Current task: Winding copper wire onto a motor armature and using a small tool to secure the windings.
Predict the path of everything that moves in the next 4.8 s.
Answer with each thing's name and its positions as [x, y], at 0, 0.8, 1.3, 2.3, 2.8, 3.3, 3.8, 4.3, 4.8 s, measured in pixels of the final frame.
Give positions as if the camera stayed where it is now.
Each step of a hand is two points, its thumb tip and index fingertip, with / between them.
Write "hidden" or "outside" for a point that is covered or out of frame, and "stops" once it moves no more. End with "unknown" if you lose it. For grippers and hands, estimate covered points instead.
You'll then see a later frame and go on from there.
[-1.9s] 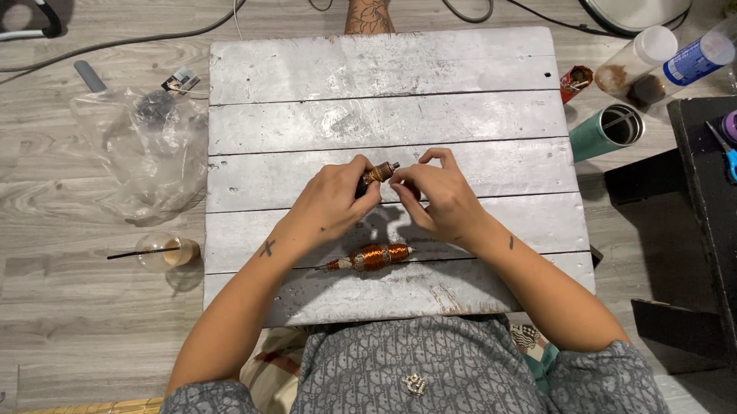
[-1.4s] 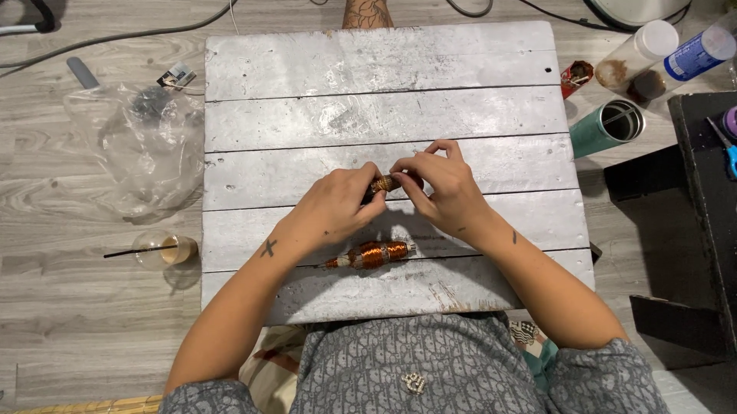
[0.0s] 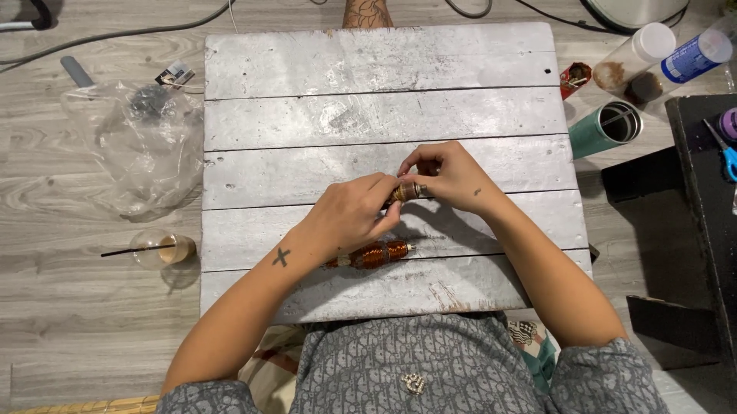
dark motor armature with sparse copper windings: [395, 194] [387, 197] [364, 163] [309, 120] [307, 121] [321, 127] [334, 139] [335, 140] [341, 141]
motor armature with full copper windings: [372, 254] [372, 254] [372, 254] [382, 240] [450, 171] [477, 168] [473, 163] [495, 80] [498, 77]
left hand: [401, 197]/[394, 186] [387, 204]/[384, 182] [377, 161]/[372, 147] [314, 122]/[331, 112] [315, 122]/[332, 121] [336, 133]/[346, 135] [346, 143]/[346, 159] [342, 143]/[355, 140] [349, 146]/[356, 127]
right hand: [404, 181]/[403, 175] [395, 171]/[402, 170] [391, 174]/[396, 178] [376, 258]/[356, 255] [466, 200]/[459, 203] [586, 178]/[576, 160] [468, 180]/[478, 144] [498, 101]/[484, 57] [418, 128]/[417, 88]

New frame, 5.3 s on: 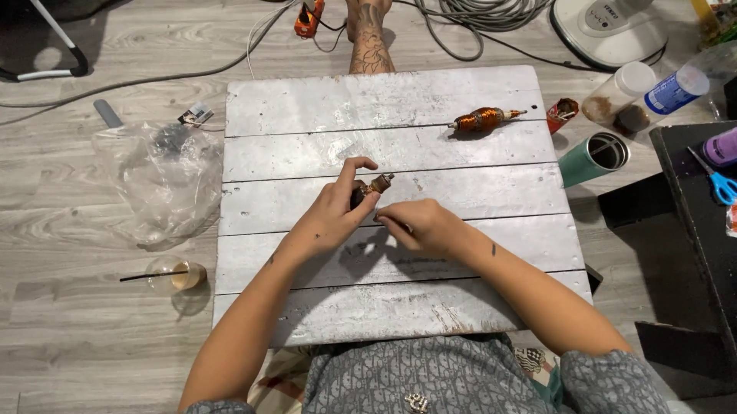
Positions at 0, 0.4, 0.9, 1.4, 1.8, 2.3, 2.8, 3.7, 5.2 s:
dark motor armature with sparse copper windings: [363, 191] [377, 233] [361, 199] [364, 213] [369, 238] [360, 203] [367, 218] [350, 187] [368, 242]
left hand: [373, 192]/[374, 169] [388, 242]/[383, 214] [369, 214]/[358, 182] [373, 230]/[365, 210] [376, 256]/[369, 231] [372, 221]/[360, 197] [368, 237]/[366, 216] [367, 202]/[356, 177] [375, 263]/[374, 232]
right hand: [384, 219]/[381, 220] [397, 209]/[392, 215] [394, 215]/[394, 226] [394, 217]/[387, 218] [394, 207]/[386, 209] [393, 207]/[390, 216] [394, 226]/[389, 230] [394, 203]/[383, 206] [393, 206]/[396, 211]

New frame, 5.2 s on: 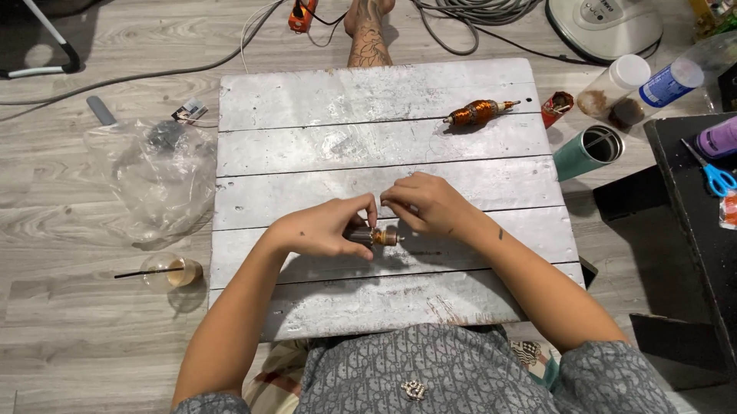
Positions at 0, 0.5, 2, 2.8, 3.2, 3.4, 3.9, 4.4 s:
dark motor armature with sparse copper windings: [364, 236] [352, 201] [356, 193] [365, 217] [357, 192] [354, 202] [352, 190] [366, 211]
left hand: [371, 257]/[370, 225] [364, 222]/[355, 193] [373, 209]/[361, 186] [380, 233]/[371, 208] [373, 210]/[362, 186] [371, 221]/[362, 193] [371, 207]/[357, 182] [374, 227]/[367, 204]

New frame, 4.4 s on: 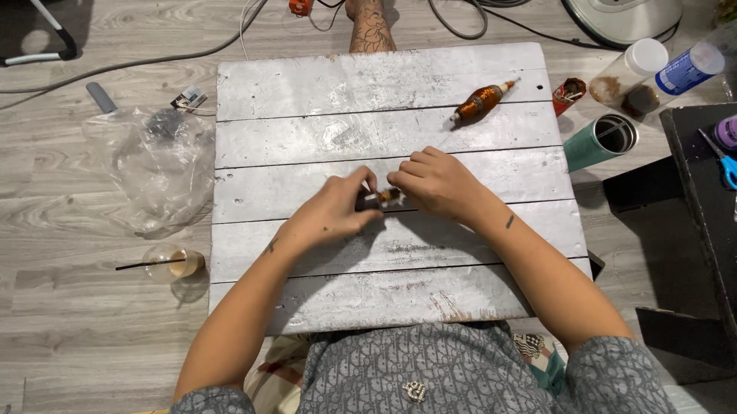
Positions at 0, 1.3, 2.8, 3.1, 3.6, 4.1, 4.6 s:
dark motor armature with sparse copper windings: [370, 201] [361, 210] [366, 191] [362, 197] [362, 186] [373, 215] [361, 181]
left hand: [378, 218]/[371, 194] [369, 230]/[366, 207] [379, 211]/[371, 182] [377, 219]/[369, 187] [379, 208]/[368, 180] [386, 235]/[379, 208] [379, 194]/[362, 166]
right hand: [395, 177]/[396, 182] [391, 197]/[386, 201] [394, 198]/[383, 198] [400, 193]/[397, 204] [395, 196]/[391, 204] [395, 182]/[397, 187] [392, 188]/[393, 191]

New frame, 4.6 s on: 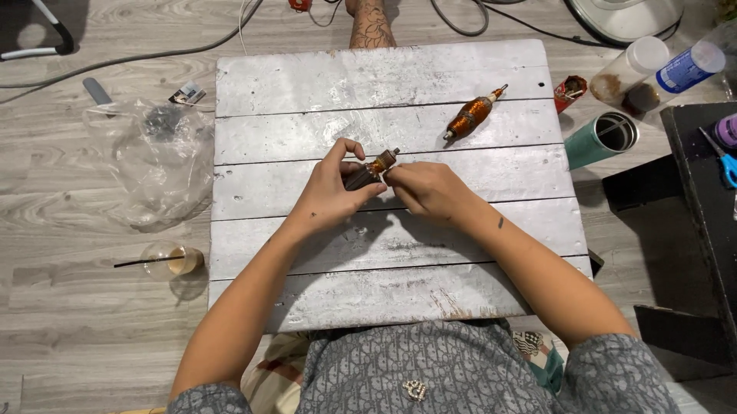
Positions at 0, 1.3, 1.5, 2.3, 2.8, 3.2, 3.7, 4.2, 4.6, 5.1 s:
dark motor armature with sparse copper windings: [362, 177] [370, 230] [366, 214] [366, 226] [360, 215] [357, 202] [365, 224] [356, 180] [367, 222] [360, 179]
left hand: [380, 190]/[363, 162] [380, 250]/[375, 217] [376, 237]/[367, 209] [375, 243]/[367, 221] [370, 230]/[364, 207] [368, 219]/[359, 199] [375, 239]/[371, 212] [374, 195]/[356, 173] [380, 238]/[368, 213] [376, 192]/[357, 168]
right hand: [393, 184]/[393, 188] [401, 189]/[402, 192] [398, 186]/[399, 193] [394, 193]/[393, 203] [390, 197]/[390, 204] [386, 204]/[386, 208] [397, 195]/[398, 201] [396, 196]/[396, 200] [400, 181]/[398, 185] [399, 196]/[399, 200]

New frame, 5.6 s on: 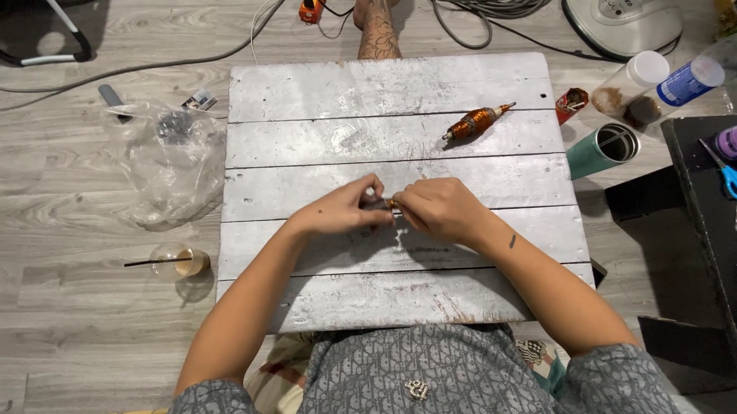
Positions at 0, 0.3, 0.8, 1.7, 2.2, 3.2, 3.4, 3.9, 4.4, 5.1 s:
dark motor armature with sparse copper windings: [377, 205] [364, 187] [381, 227] [379, 227] [365, 213] [373, 202] [369, 193] [372, 205] [367, 234] [368, 229]
left hand: [391, 219]/[381, 200] [380, 188]/[381, 184] [395, 247]/[386, 234] [389, 237]/[373, 240] [381, 229]/[377, 230] [387, 222]/[377, 215] [384, 209]/[382, 200] [385, 224]/[380, 223] [375, 247]/[367, 247] [374, 247]/[363, 247]

